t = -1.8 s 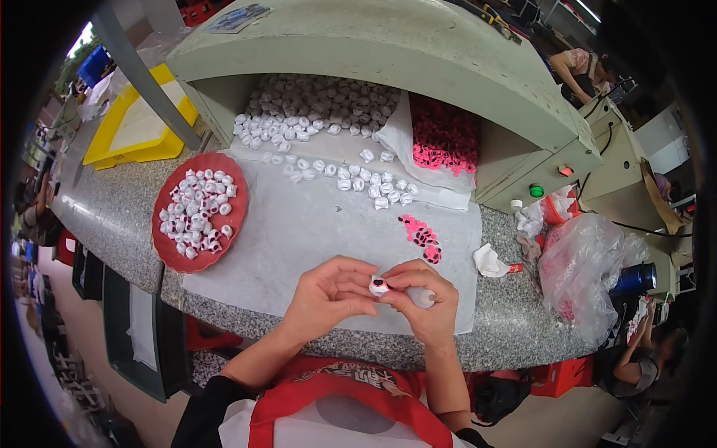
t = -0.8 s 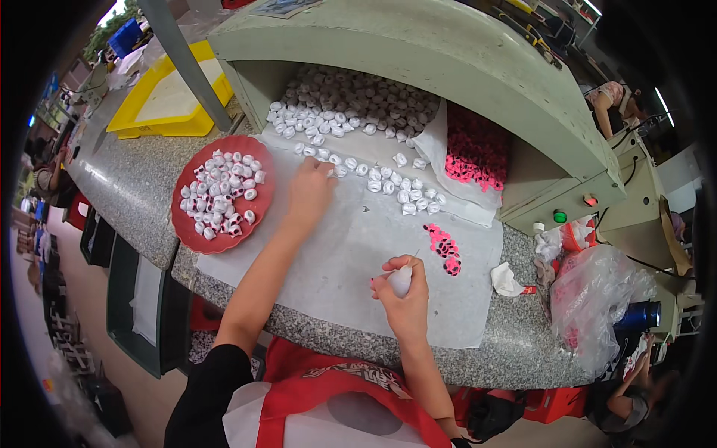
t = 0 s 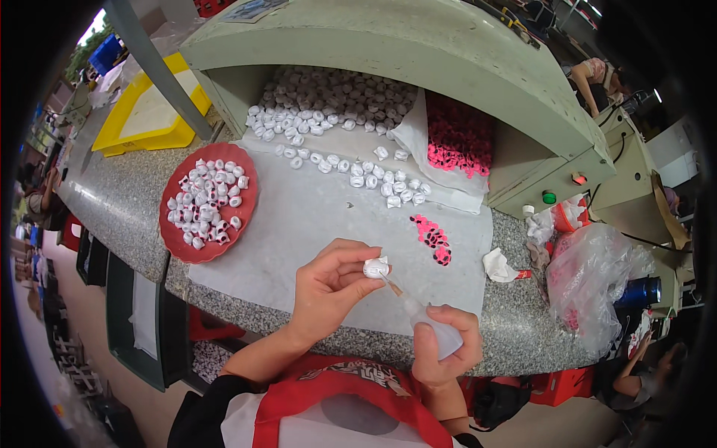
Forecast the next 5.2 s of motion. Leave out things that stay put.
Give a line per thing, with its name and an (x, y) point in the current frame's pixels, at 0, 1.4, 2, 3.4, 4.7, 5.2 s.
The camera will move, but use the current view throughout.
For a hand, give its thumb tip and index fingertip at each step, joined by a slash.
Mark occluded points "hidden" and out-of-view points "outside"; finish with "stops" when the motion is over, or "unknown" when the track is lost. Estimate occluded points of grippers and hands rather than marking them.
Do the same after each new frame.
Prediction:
translucent glue squeeze bottle: (437, 334) (436, 335) (367, 278) (425, 303) (393, 265) (429, 291)
small white plastic toy head: (376, 268) (370, 269) (321, 248) (382, 285) hidden hidden
small white plastic toy head: (304, 153) (304, 153) (304, 153) (304, 153) (304, 153) (359, 245)
left hand: (376, 282)/(376, 251) (367, 283)/(371, 253) (323, 264)/(318, 229) (378, 292)/(385, 273) (260, 196)/(256, 180) (349, 252)/(353, 223)
right hand: (417, 322)/(435, 307) (418, 322)/(429, 311) (367, 278)/(371, 268) (389, 294)/(395, 278) (368, 262)/(379, 249) (417, 292)/(430, 272)

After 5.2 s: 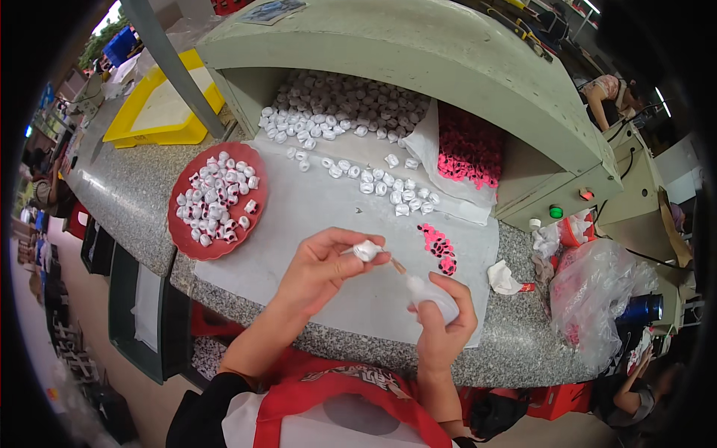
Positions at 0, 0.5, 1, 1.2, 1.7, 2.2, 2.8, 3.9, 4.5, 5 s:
translucent glue squeeze bottle: (432, 300) (432, 338) (429, 341) (434, 341) (439, 343) (459, 298) (454, 287) (432, 312) (428, 309) (425, 302)
small white plastic toy head: (366, 251) (374, 271) (374, 274) (371, 275) (372, 275) (374, 269) (383, 274) (393, 293) (392, 286) (390, 274)
small pink and black eye insert: hidden hidden hidden hidden hidden hidden (425, 271) (394, 300) (392, 294) (390, 281)
left hand: (355, 257)/(361, 229) (372, 285)/(371, 259) (371, 288)/(372, 260) (368, 289)/(370, 261) (366, 290)/(365, 259) (368, 285)/(370, 260) (378, 288)/(380, 263) (383, 301)/(394, 282) (384, 294)/(392, 275) (382, 280)/(389, 261)
right hand: (420, 301)/(435, 282) (412, 326)/(429, 313) (410, 325)/(423, 317) (414, 325)/(426, 319) (419, 328)/(429, 320) (455, 290)/(458, 281) (423, 278)/(429, 268) (396, 303)/(404, 287) (396, 298)/(402, 280) (388, 296)/(400, 277)

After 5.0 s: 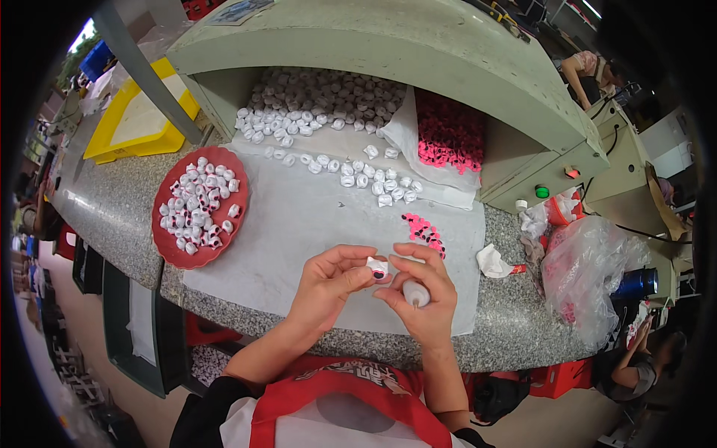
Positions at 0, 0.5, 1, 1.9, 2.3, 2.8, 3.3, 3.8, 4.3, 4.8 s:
translucent glue squeeze bottle: (416, 293) (418, 294) (386, 269) (432, 332) (428, 334) (423, 336) (433, 339) (432, 339) (431, 243) (426, 260)
small white plastic toy head: (378, 268) (380, 293) (237, 212) hidden hidden hidden hidden hidden hidden hidden
small white plastic toy head: (289, 160) (289, 160) (289, 160) (359, 276) (357, 273) (358, 271) (364, 275) (363, 272) (374, 278) (358, 272)
left hand: (371, 273)/(376, 254) (374, 303)/(376, 280) (247, 214)/(242, 193) (363, 285)/(364, 255) (361, 283)/(358, 253) (359, 279)/(359, 255) (364, 287)/(360, 253) (361, 284)/(360, 252) (371, 288)/(375, 263) (360, 280)/(359, 253)
right hand: (378, 289)/(388, 270) (382, 300)/(386, 283) (355, 260)/(361, 255) (424, 328)/(436, 312) (407, 324)/(425, 311) (404, 324)/(415, 315) (413, 322)/(425, 315) (414, 322)/(423, 316) (423, 245)/(430, 233) (415, 256)/(419, 247)

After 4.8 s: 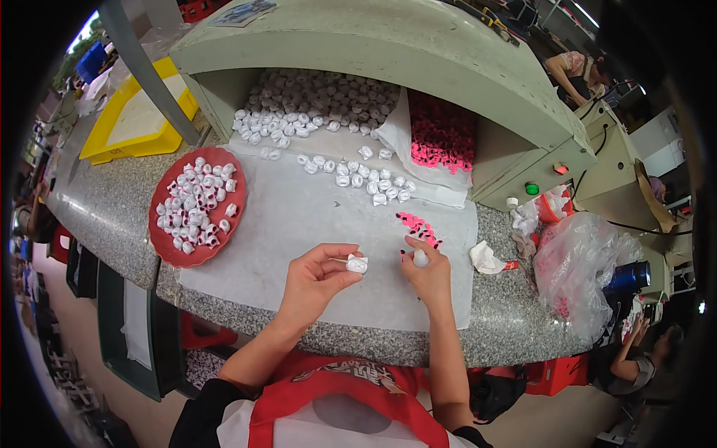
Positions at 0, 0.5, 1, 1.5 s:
translucent glue squeeze bottle: (420, 258) (423, 290) (415, 289) (417, 298)
small white plastic toy head: (356, 263) (357, 265) (366, 274) (375, 280)
small pink and black eye insert: (403, 253) (388, 289) (369, 283) (378, 288)
left hand: (357, 275)/(356, 249) (358, 279)/(358, 251) (361, 288)/(369, 263) (367, 290)/(376, 269)
right hand: (409, 254)/(413, 245) (392, 290)/(388, 276) (377, 284)/(384, 279) (383, 292)/(387, 276)

